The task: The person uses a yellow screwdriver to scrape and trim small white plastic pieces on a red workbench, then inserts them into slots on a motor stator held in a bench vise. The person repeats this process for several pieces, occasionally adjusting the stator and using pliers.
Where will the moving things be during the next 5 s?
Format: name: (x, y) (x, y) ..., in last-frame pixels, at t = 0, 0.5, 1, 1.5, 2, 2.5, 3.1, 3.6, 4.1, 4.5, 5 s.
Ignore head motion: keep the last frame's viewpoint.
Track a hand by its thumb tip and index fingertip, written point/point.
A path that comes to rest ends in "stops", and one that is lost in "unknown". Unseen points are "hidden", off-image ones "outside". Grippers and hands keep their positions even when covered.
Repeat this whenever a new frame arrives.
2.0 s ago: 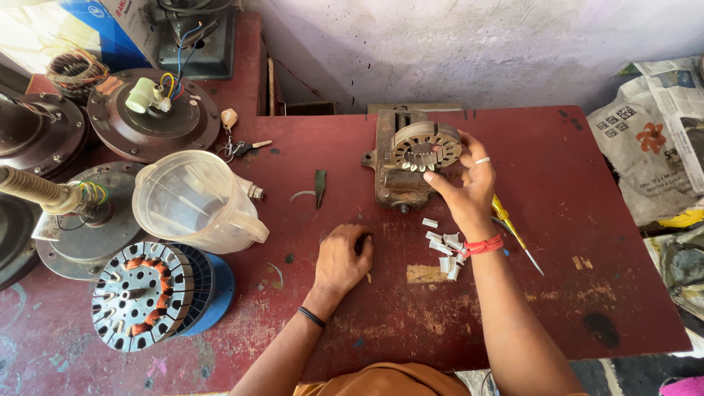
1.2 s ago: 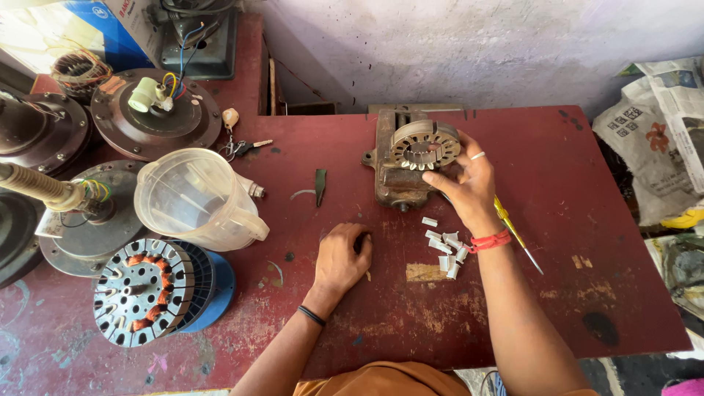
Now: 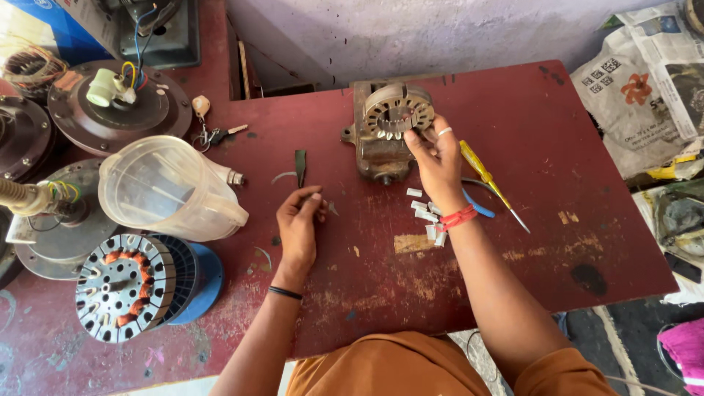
yellow screwdriver: (493, 186) (493, 186) (493, 186) (493, 186) (493, 186) (493, 186) (493, 186) (493, 186) (495, 186) (485, 255) (351, 200)
small white plastic piece: hidden hidden hidden (374, 194) (338, 208) (339, 203) (326, 175) (324, 176) (320, 175) (320, 170) (315, 170)
dark green flat blade: (300, 166) (300, 166) (300, 166) (300, 166) (300, 166) (300, 166) (300, 166) (288, 148) (288, 150) (292, 148) (296, 149)
left hand: (316, 196)/(320, 188) (346, 216)/(344, 210) (346, 215)/(345, 210) (351, 222)/(348, 202) (329, 209)/(333, 200) (335, 202)/(337, 195) (319, 170)/(327, 163) (321, 173)/(321, 167) (317, 173)/(317, 167) (316, 167)/(317, 162) (307, 162)/(305, 157)
right hand: (406, 134)/(412, 114) (412, 217)/(417, 193) (419, 198)/(418, 189) (371, 199)/(373, 185) (350, 213)/(344, 205) (352, 205)/(345, 198) (354, 201)/(346, 188) (382, 207)/(379, 196) (509, 229)/(517, 225) (425, 239)/(418, 232) (308, 165)/(306, 156)

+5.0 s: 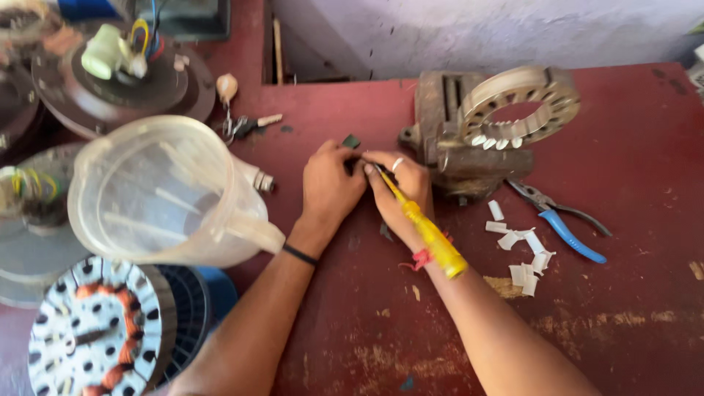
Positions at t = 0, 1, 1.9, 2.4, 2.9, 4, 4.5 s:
yellow screwdriver: (416, 216) (426, 204) (419, 205) (413, 207) (413, 209) (419, 211) (418, 224)
small white plastic piece: (371, 172) (358, 171) (356, 174) (355, 176) (355, 174) (358, 175) (356, 181)
dark green flat blade: (349, 143) (328, 148) stops
left hand: (362, 161)/(359, 154) (350, 168)/(346, 164) (345, 173)/(356, 162) (348, 173)/(354, 162) (346, 173)/(353, 162) (348, 174)/(359, 164) (342, 178)/(352, 168)
right hand: (371, 165)/(369, 154) (365, 168)/(366, 159) (365, 173)/(367, 165) (362, 175)/(367, 171) (363, 178)/(371, 179) (367, 182)/(372, 182) (372, 175)/(376, 168)

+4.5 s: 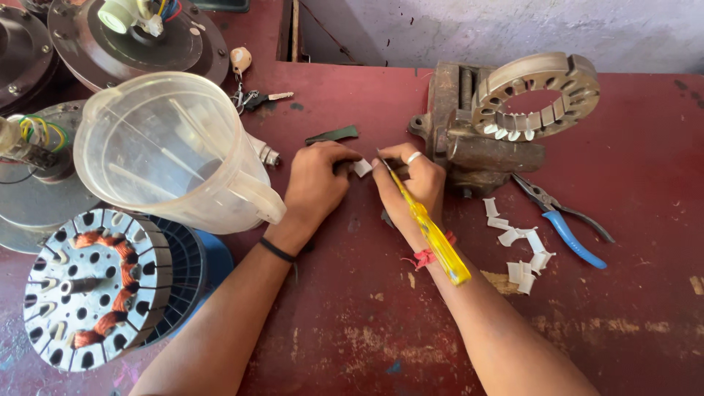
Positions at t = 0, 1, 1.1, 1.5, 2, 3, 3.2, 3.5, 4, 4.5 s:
yellow screwdriver: (421, 216) (411, 216) (415, 215) (415, 213) (430, 206) (427, 208) (432, 205) (432, 205) (431, 202) (436, 200)
left hand: (348, 163)/(359, 154) (361, 189)/(351, 169) (360, 183)/(352, 168) (347, 178)/(353, 167) (350, 179)/(353, 171) (351, 173)/(351, 163) (351, 179)/(358, 163) (352, 178)/(358, 165) (350, 180)/(363, 166) (346, 179)/(358, 167)
right hand: (379, 160)/(384, 154) (369, 166)/(372, 159) (370, 165)/(375, 160) (370, 169)/(372, 162) (368, 171)/(372, 164) (369, 177)/(371, 171) (368, 175)/(372, 170) (373, 175)/(375, 170) (370, 176)/(374, 177) (372, 179)/(378, 182)

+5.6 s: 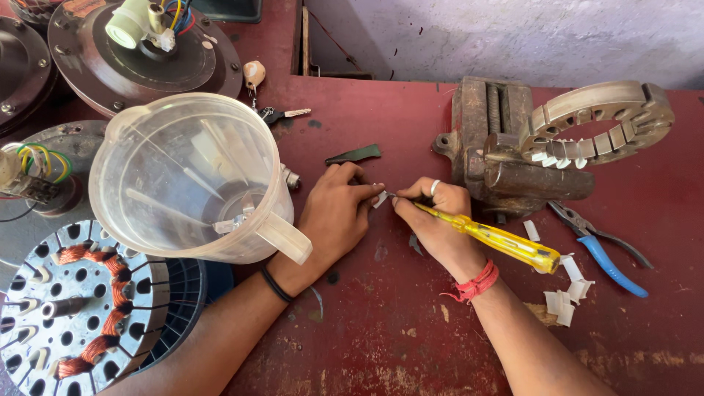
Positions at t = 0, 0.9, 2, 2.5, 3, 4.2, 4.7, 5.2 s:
right hand: (398, 200)/(399, 200) (396, 202)/(403, 205) (395, 206)/(397, 204) (391, 211)/(390, 206) (391, 212)/(392, 208) (390, 213)/(395, 213) stops

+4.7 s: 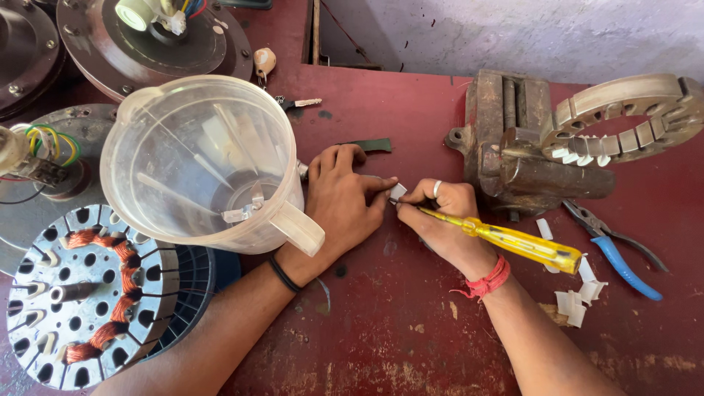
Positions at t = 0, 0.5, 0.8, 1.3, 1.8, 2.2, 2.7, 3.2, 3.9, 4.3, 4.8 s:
yellow screwdriver: (480, 230) (478, 230) (480, 231) (483, 228) (479, 230) (474, 233) (479, 228) (483, 235) (475, 234) (494, 263) (411, 169)
small white plastic piece: (397, 192) (396, 193) (397, 193) (394, 193) (393, 192) (394, 193) (393, 193) (394, 193) (395, 193) (386, 190) (376, 169)
left hand: (385, 193)/(389, 182) (387, 194)/(387, 183) (387, 193)/(386, 184) (384, 192)/(385, 183) (384, 192)/(385, 182) (385, 192)/(384, 183) (385, 192)/(384, 183) (382, 192)/(388, 181) (384, 192)/(392, 178) (381, 206)/(396, 173) (375, 161)/(373, 157)
right hand: (401, 205)/(405, 207) (403, 205)/(407, 208) (403, 207)/(409, 210) (405, 209)/(412, 212) (399, 206)/(403, 207) (399, 208)/(403, 206) (401, 208)/(407, 211) (401, 208)/(406, 208) (403, 211)/(408, 212) (419, 204)/(425, 205) (420, 194)/(425, 189)

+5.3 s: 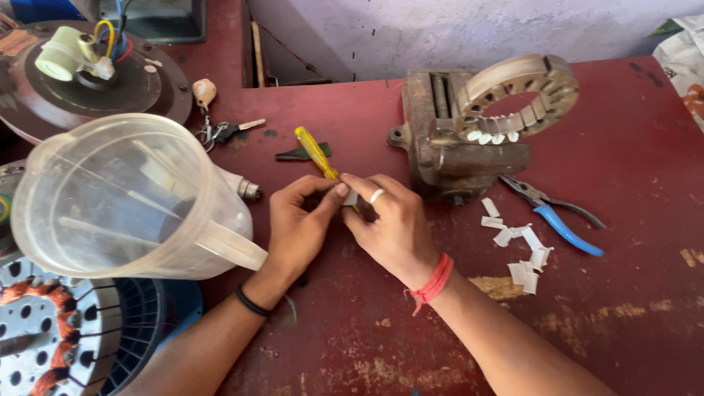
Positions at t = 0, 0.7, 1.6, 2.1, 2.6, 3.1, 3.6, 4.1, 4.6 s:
small white plastic piece: (350, 197) (438, 149) (480, 145) (482, 145) (478, 140) (478, 138) (481, 138) (483, 138) hidden
left hand: (342, 189)/(344, 187) (414, 148)/(410, 127) (462, 161)/(458, 132) (456, 152)/(443, 128) (454, 150)/(440, 132) stops
right hand: (346, 205)/(345, 172) (427, 155)/(450, 141) (477, 156)/(488, 143) (483, 152)/(498, 153) (485, 145)/(500, 162) (481, 140)/(495, 159) (486, 139)/(500, 157) (489, 137)/(506, 153) (483, 138)/(499, 143)

